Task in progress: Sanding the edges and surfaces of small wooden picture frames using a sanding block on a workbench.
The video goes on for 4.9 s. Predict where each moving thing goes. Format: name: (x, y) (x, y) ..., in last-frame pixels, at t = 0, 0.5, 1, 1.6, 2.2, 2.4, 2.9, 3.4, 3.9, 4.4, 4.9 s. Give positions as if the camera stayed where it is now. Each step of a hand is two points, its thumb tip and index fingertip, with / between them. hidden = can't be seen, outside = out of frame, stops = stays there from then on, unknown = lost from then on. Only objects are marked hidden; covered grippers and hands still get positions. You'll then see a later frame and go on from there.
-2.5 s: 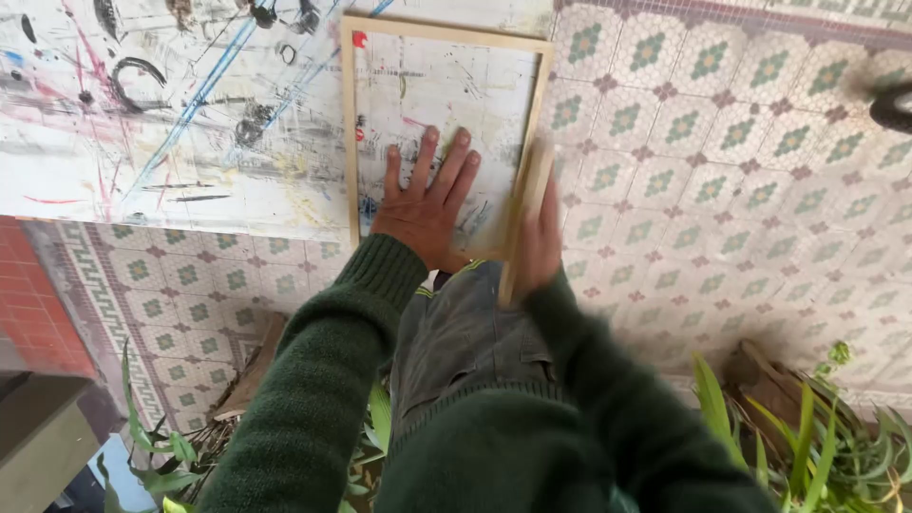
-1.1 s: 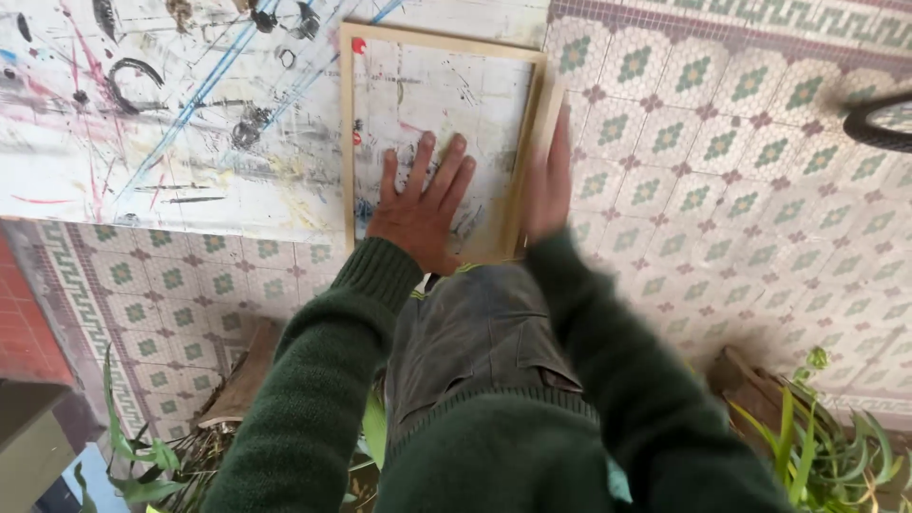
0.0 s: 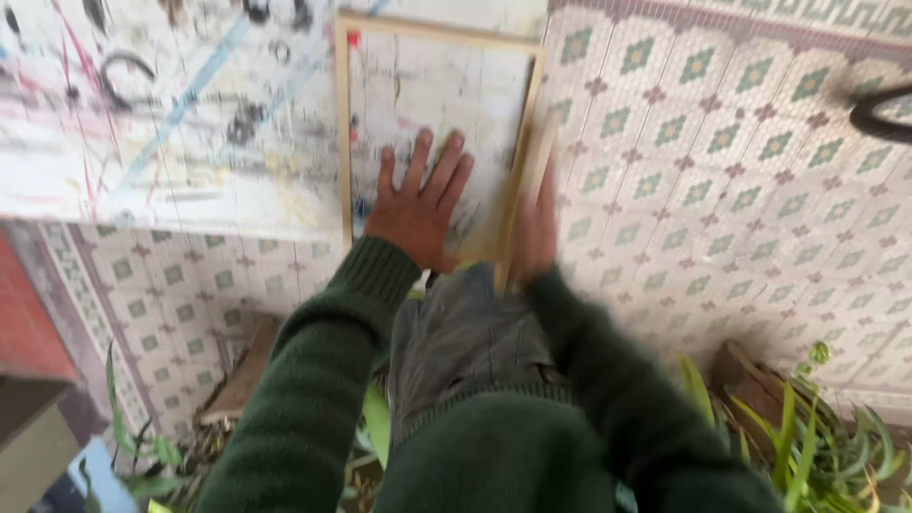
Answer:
small rectangular wooden picture frame: (433, 140) (433, 140) (433, 144) (425, 133) (432, 144) (437, 145) (441, 156) (442, 156) (438, 150) (440, 143) (440, 153)
wooden sanding block: (524, 205) (511, 256) (508, 266) (539, 105) (537, 129) (523, 231) (520, 258) (522, 237) (546, 138) (546, 113) (549, 137)
left hand: (462, 265)/(464, 158) (469, 262)/(464, 155) (467, 269)/(462, 158) (469, 267)/(461, 148) (482, 252)/(470, 157) (457, 273)/(468, 157) (459, 273)/(474, 160) (456, 273)/(472, 160) (464, 269)/(472, 160) stops
right hand: (529, 190)/(549, 153) (519, 233)/(532, 192) (520, 222)/(538, 179) (544, 98)/(569, 50) (542, 130)/(556, 104) (519, 249)/(526, 207) (514, 277)/(514, 242) (516, 259)/(518, 225) (545, 143)/(556, 115) (550, 121)/(561, 89) (537, 156)/(554, 119)

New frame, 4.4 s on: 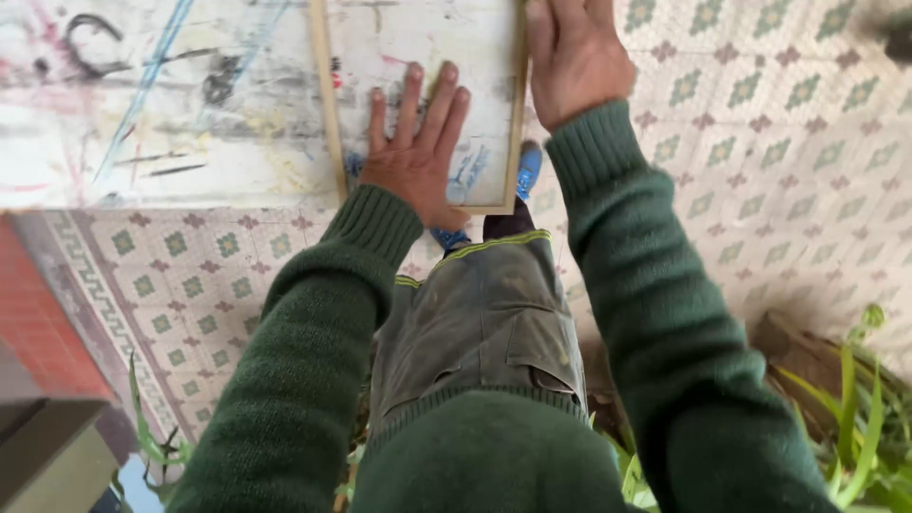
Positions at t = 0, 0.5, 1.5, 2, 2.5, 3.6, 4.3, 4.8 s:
small rectangular wooden picture frame: (422, 77) (424, 88) (417, 93) (418, 101) (419, 99) (419, 104) (421, 106) (416, 113)
wooden sanding block: (533, 17) (541, 49) (521, 201) (509, 221) (516, 190) (509, 202) (520, 77) (508, 174)
left hand: (463, 227)/(458, 89) (466, 222)/(460, 96) (457, 232)/(450, 105) (467, 238)/(450, 110) (467, 227)/(452, 103) (467, 233)/(451, 109) stops
right hand: (539, 28)/outside (531, 76)/(545, 26) (513, 217)/(525, 177) (525, 206)/(534, 161) (540, 166)/(530, 118) (517, 198)/(530, 154) (512, 111)/(529, 58) (504, 202)/(506, 158)

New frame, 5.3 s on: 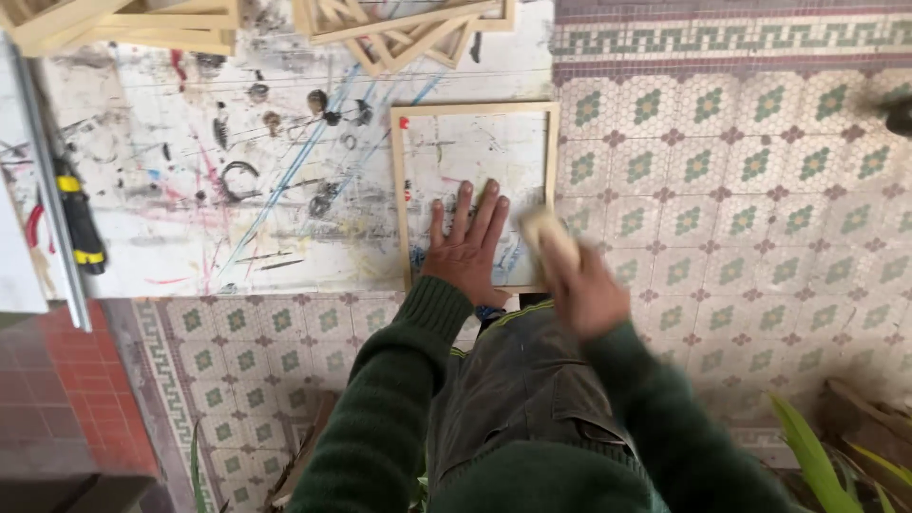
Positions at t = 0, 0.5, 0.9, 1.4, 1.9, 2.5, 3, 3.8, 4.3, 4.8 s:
wooden sanding block: (557, 254) (559, 273) (555, 289) (556, 284) (557, 269) (558, 225) (603, 307) (560, 118) (552, 123) (548, 118)
left hand: (507, 300)/(500, 199) (509, 301)/(503, 198) (507, 300)/(502, 201) (513, 302)/(500, 200) (519, 295)/(501, 199) (512, 295)/(501, 199) (509, 300)/(502, 203) (505, 304)/(503, 204) (488, 199)/(467, 147) (423, 125)/(421, 101)
right hand: (547, 271)/(551, 235) (551, 287)/(552, 257) (550, 305)/(557, 270) (572, 267)/(565, 230) (578, 226)/(562, 192) (574, 213)/(578, 176) (596, 318)/(611, 276) (543, 154)/(570, 92) (544, 157)/(561, 103) (540, 154)/(560, 96)

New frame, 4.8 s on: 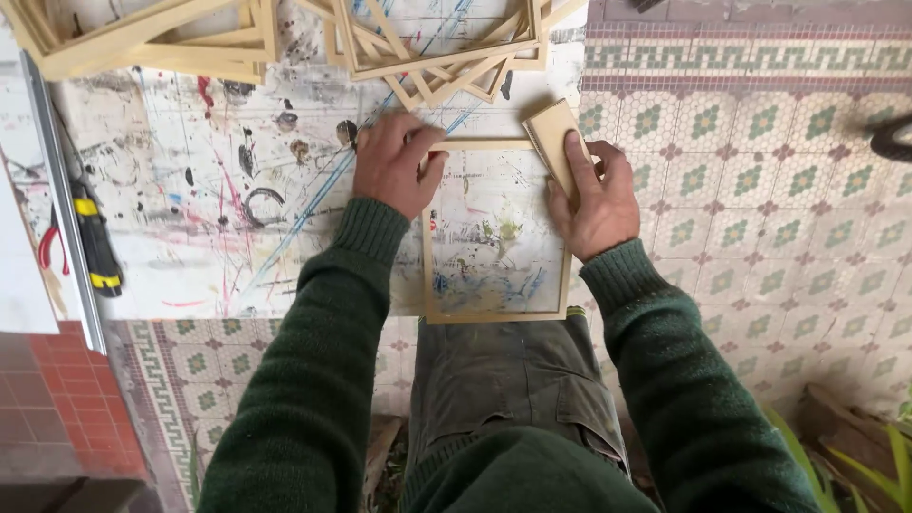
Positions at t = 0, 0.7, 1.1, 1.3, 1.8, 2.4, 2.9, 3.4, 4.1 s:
wooden sanding block: (563, 152) (579, 142) (563, 123) (576, 180) (572, 118) (569, 180) (570, 121) (535, 183) (548, 135)
right hand: (555, 186)/(575, 132) (560, 167)/(579, 135) (548, 143)/(568, 115) (564, 200)/(582, 170) (558, 141)/(580, 111) (555, 200)/(572, 171) (557, 147)/(576, 108) (526, 209)/(533, 174) (540, 160)/(556, 127)

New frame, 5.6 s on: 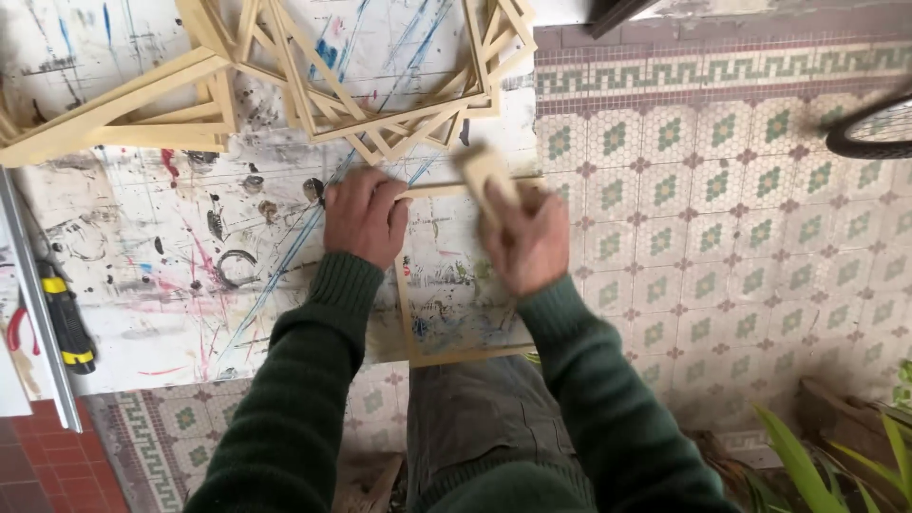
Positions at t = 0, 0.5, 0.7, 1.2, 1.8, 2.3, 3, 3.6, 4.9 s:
wooden sanding block: (494, 194) (550, 203) (497, 185) (533, 215) (545, 238) (578, 410) (577, 248) (555, 245) (559, 275)
left hand: (405, 202)/(402, 190) (404, 199)/(399, 188) (403, 199)/(398, 187) (400, 200)/(397, 188) (397, 199)/(394, 187) (401, 209)/(398, 193) (396, 327)/(388, 339) (393, 331)/(385, 349) (460, 219)/(453, 208)
right hand: (489, 209)/(499, 182) (530, 209)/(545, 184) (494, 202)/(498, 175) (523, 235)/(537, 204) (552, 243)/(553, 213) (588, 395)/(586, 368) (586, 241)/(580, 215) (558, 239)/(560, 211) (567, 270)/(568, 233)

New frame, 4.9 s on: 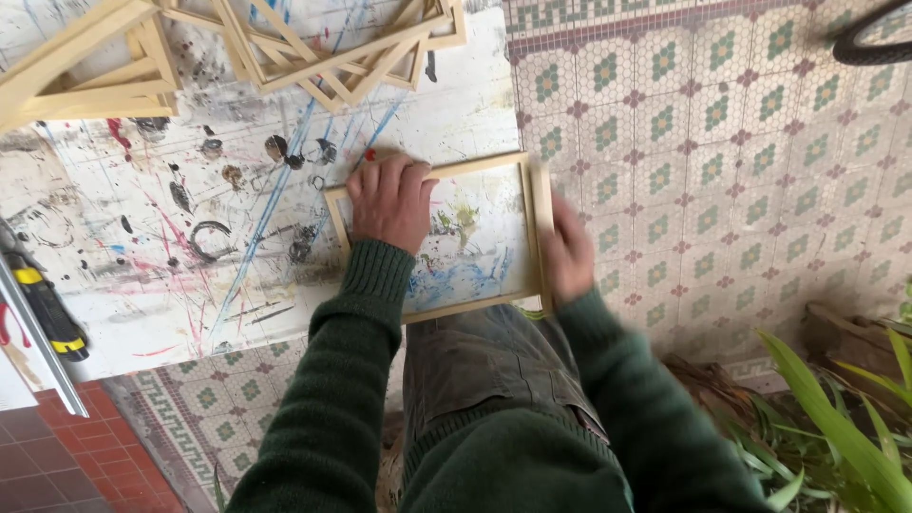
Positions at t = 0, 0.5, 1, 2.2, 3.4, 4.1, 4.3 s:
small rectangular wooden picture frame: (439, 239) (438, 239) (439, 244) (434, 257) (434, 246) stops
wooden sanding block: (542, 235) (538, 201) (528, 118) (473, 167) (510, 186) (510, 198) (479, 173)
right hand: (549, 229)/(550, 190) (546, 198)/(551, 158) (533, 146)/(541, 100) (471, 194)/(475, 155) (506, 201)/(513, 168) (501, 212)/(514, 178) (477, 189)/(487, 152)

